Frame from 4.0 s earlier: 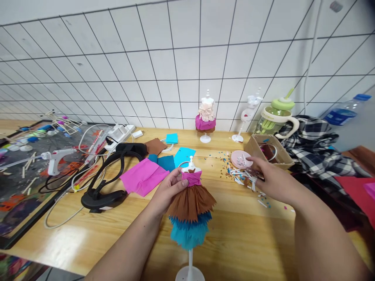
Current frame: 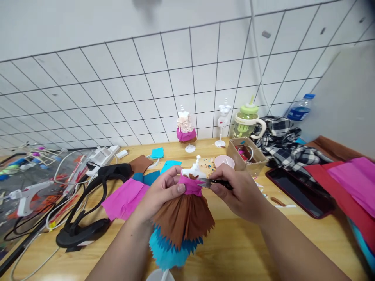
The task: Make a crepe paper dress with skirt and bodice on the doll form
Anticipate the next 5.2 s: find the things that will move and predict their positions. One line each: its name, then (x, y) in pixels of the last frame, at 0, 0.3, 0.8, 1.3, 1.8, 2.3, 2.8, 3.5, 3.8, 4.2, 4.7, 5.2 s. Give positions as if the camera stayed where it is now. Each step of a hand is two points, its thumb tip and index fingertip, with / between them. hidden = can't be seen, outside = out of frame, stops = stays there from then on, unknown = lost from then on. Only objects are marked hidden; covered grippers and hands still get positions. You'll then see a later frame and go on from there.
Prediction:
small black thread snips: (213, 183) (212, 181) (209, 185) (208, 187) (208, 186) (216, 181) (218, 169) (201, 190) stops
left hand: (186, 188)/(187, 178) (187, 188)/(189, 177) (191, 192)/(186, 182) (192, 195)/(187, 182) (189, 193)/(184, 180) (195, 196)/(190, 182) (192, 190)/(184, 178) (193, 196)/(189, 181) (195, 196)/(188, 182) (194, 196)/(188, 182) (195, 195)/(188, 182) (194, 191)/(185, 179)
right hand: (210, 185)/(212, 182) (209, 182)/(210, 182) (200, 188)/(206, 190) (201, 188)/(208, 199) (201, 187)/(209, 196) (203, 186)/(204, 177) (220, 174)/(215, 170) (205, 183)/(206, 193) (206, 183)/(207, 193) (206, 182)/(207, 193) (206, 180)/(205, 190) (204, 180)/(208, 193)

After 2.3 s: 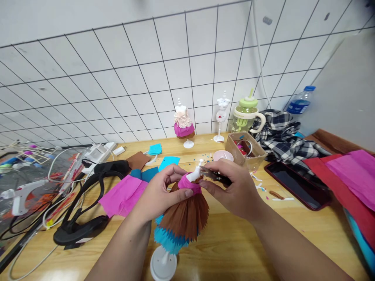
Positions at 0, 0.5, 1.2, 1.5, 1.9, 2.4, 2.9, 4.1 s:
doll form with pink, brown and blue paper dress: (182, 215) (182, 211) (183, 215) (183, 216) (184, 214) (183, 214) (182, 208) (192, 159)
small black thread snips: (215, 176) (217, 164) (200, 185) (201, 184) (200, 184) (202, 184) (201, 183) (227, 156)
left hand: (194, 191)/(188, 177) (190, 186)/(182, 174) (192, 191)/(187, 176) (193, 191)/(186, 177) (192, 191)/(186, 177) (194, 190)/(186, 177) (192, 187)/(183, 175) (184, 152)/(172, 129)
right hand: (202, 181)/(202, 172) (219, 169)/(214, 165) (204, 178)/(204, 188) (205, 178)/(206, 188) (205, 177)/(206, 188) (204, 174)/(204, 185) (202, 175)/(207, 188) (231, 149)/(232, 166)

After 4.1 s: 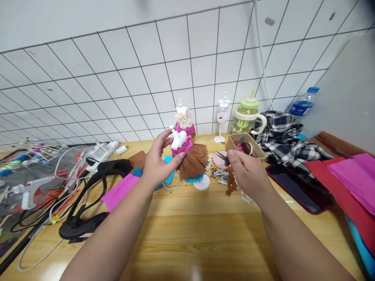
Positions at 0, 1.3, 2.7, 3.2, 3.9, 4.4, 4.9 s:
doll form with pink, brown and blue paper dress: (190, 160) (189, 149) (184, 148) stops
small black thread snips: (224, 158) (218, 179) (213, 197) (210, 207) (221, 191) (220, 194) (221, 191)
magenta crepe paper piece: (120, 192) (120, 192) (128, 195) (130, 200) (205, 225) (192, 231) (190, 244)
left hand: (183, 154)/(171, 130) (182, 141)/(184, 128) (144, 211)/(144, 211) (143, 210)/(143, 208) (199, 234)/(205, 221) (184, 211)/(194, 205) (195, 222)/(199, 214)
right hand: (228, 152)/(229, 168) (219, 185)/(222, 181) (214, 200)/(218, 198) (209, 208)/(210, 210) (209, 195)/(213, 200) (209, 199)/(215, 203) (209, 198)/(216, 199)

